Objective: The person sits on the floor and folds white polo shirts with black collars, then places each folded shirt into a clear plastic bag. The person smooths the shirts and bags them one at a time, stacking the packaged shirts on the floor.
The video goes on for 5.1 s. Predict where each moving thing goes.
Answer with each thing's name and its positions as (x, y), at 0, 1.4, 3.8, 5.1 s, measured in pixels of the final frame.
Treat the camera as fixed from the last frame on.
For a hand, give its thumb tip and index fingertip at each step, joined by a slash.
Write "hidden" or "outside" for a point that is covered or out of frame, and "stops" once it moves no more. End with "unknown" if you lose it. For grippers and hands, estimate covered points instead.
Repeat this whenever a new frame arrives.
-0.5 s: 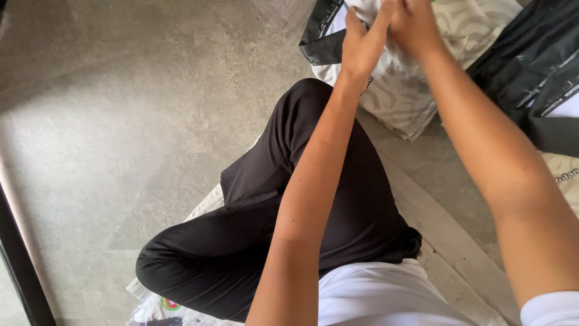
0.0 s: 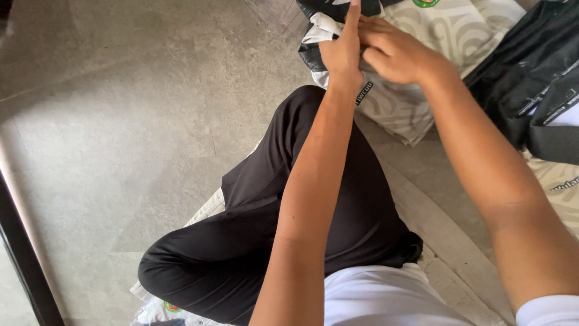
white polo shirt with black collar: (378, 72) (387, 59) (187, 103) (186, 109)
left hand: (360, 4)/(348, 19) (341, 10)/(340, 34) (126, 121)/(124, 107) (124, 116)/(122, 114)

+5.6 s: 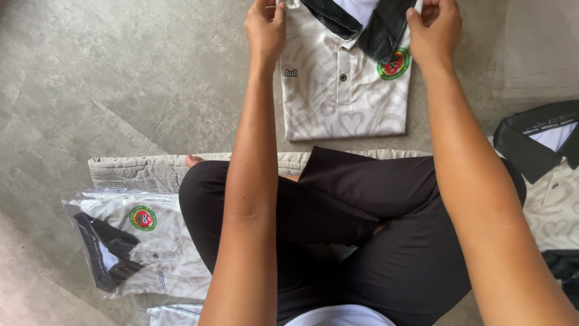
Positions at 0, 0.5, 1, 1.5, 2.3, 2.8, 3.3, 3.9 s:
left hand: (281, 3)/(282, 5) (335, 23)/outside (314, 8)/outside (311, 14)/(329, 8) (319, 10)/(314, 1) (331, 16)/outside (332, 18)/outside (341, 24)/(313, 1)
right hand: (413, 11)/(423, 6) (363, 27)/outside (343, 41)/(343, 32) (343, 38)/(341, 26) (334, 61)/(338, 25) (327, 78)/(340, 30) (327, 80)/(340, 32) (326, 81)/(342, 35)

